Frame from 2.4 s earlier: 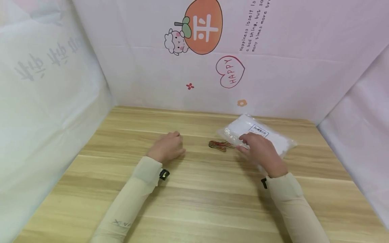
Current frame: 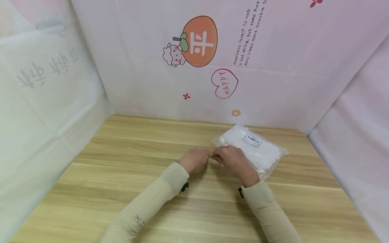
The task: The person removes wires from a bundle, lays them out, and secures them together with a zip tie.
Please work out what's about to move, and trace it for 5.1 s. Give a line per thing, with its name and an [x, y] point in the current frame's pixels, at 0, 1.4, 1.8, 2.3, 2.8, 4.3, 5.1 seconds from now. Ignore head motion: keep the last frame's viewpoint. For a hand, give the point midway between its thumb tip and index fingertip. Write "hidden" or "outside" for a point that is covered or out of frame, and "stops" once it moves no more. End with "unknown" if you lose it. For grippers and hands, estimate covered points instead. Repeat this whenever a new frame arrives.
bundle of colored wires: [210, 156] [197, 160] [194, 160] [193, 160] [189, 159] [167, 150] [163, 153]
black wire: hidden [203, 160] [200, 161] [199, 161] [200, 158] [197, 151] [199, 154]
left hand: [208, 161] [200, 166] [195, 166] [194, 165] [190, 164] [169, 157] [167, 158]
right hand: [217, 159] [226, 161] [211, 164] [210, 164] [218, 160] [243, 153] [244, 157]

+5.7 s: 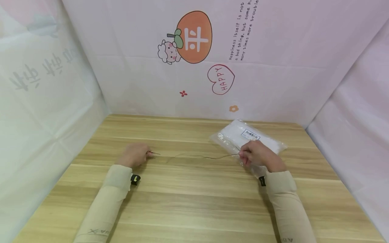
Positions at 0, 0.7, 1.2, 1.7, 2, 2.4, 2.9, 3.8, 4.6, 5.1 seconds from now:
bundle of colored wires: [152, 153] [158, 147] [169, 150] [188, 151] [191, 154] [192, 154] [190, 155] [178, 151] [177, 148] [178, 147]
left hand: [154, 157] [160, 152] [171, 155] [189, 155] [191, 158] [195, 159] [193, 161] [182, 157] [181, 153] [183, 152]
right hand: [244, 158] [229, 157] [225, 155] [208, 154] [200, 157] [201, 157] [206, 156] [215, 151] [221, 151] [224, 151]

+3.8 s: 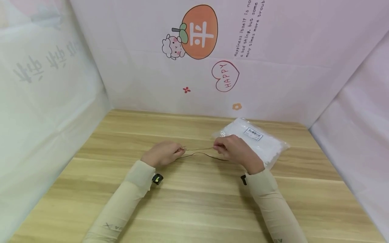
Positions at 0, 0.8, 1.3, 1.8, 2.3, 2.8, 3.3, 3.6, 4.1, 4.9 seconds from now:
bundle of colored wires: [181, 148] [180, 145] [181, 144] [181, 137] [171, 137] [161, 135] [159, 140] [157, 140] [154, 143] [151, 142]
brown wire: [198, 149] [204, 149] [203, 151] [197, 146] [193, 142] [196, 143] [195, 144] [198, 146] [195, 151] [199, 153]
left hand: [184, 154] [184, 150] [186, 149] [184, 143] [173, 142] [166, 142] [162, 145] [162, 145] [159, 149] [155, 148]
right hand: [218, 149] [224, 148] [227, 149] [228, 146] [236, 144] [242, 143] [243, 145] [244, 147] [243, 150] [236, 153]

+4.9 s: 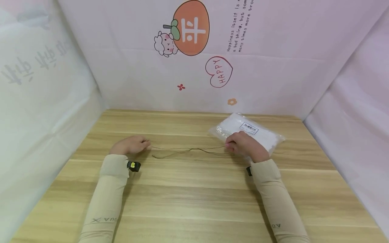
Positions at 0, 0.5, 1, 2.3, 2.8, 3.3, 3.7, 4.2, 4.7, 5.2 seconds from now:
bundle of colored wires: [146, 141] [149, 139] [166, 142] [188, 152] [190, 154] [180, 146] [180, 144] [174, 137] [174, 134] [174, 131]
brown wire: [188, 148] [190, 156] stops
green wire: hidden hidden hidden hidden hidden [194, 147] [194, 146] [195, 138] stops
left hand: [151, 146] [154, 145] [172, 146] [191, 157] [193, 158] [186, 149] [184, 149] [176, 144] [177, 141] [177, 137]
right hand: [232, 148] [230, 150] [229, 148] [204, 154] [201, 155] [213, 147] [211, 147] [221, 140] [224, 139] [225, 140]

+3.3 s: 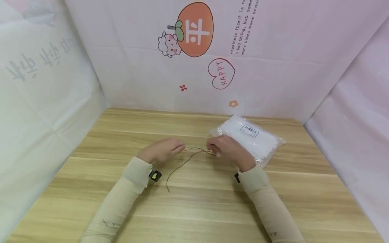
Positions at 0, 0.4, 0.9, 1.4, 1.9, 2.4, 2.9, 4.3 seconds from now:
bundle of colored wires: [182, 146] [181, 144] [176, 137] [176, 135] [175, 131] hidden hidden [155, 134]
green wire: [195, 147] [195, 146] [197, 138] stops
left hand: [187, 149] [186, 149] [178, 144] [178, 141] [179, 137] [177, 139] [181, 140] [159, 141]
right hand: [214, 148] [212, 147] [223, 141] [225, 140] [226, 141] [226, 142] [230, 142] [241, 139]

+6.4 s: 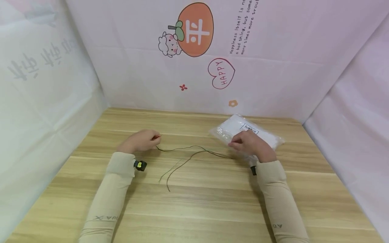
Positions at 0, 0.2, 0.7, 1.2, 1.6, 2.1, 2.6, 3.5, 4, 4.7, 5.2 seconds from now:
bundle of colored wires: [158, 137] [163, 138] [174, 142] [185, 149] [192, 153] hidden hidden hidden hidden hidden hidden
red wire: hidden hidden hidden hidden [197, 151] [200, 151] [197, 152] [199, 140] [200, 139] [203, 138] [202, 136]
left hand: [160, 140] [166, 141] [177, 146] [187, 153] [193, 157] [195, 157] [200, 154] [184, 146] [181, 147] [179, 147] [169, 144]
right hand: [235, 148] [237, 146] [229, 145] [214, 149] [203, 153] [210, 153] [203, 155] [218, 140] [224, 138] [233, 136] [240, 135]

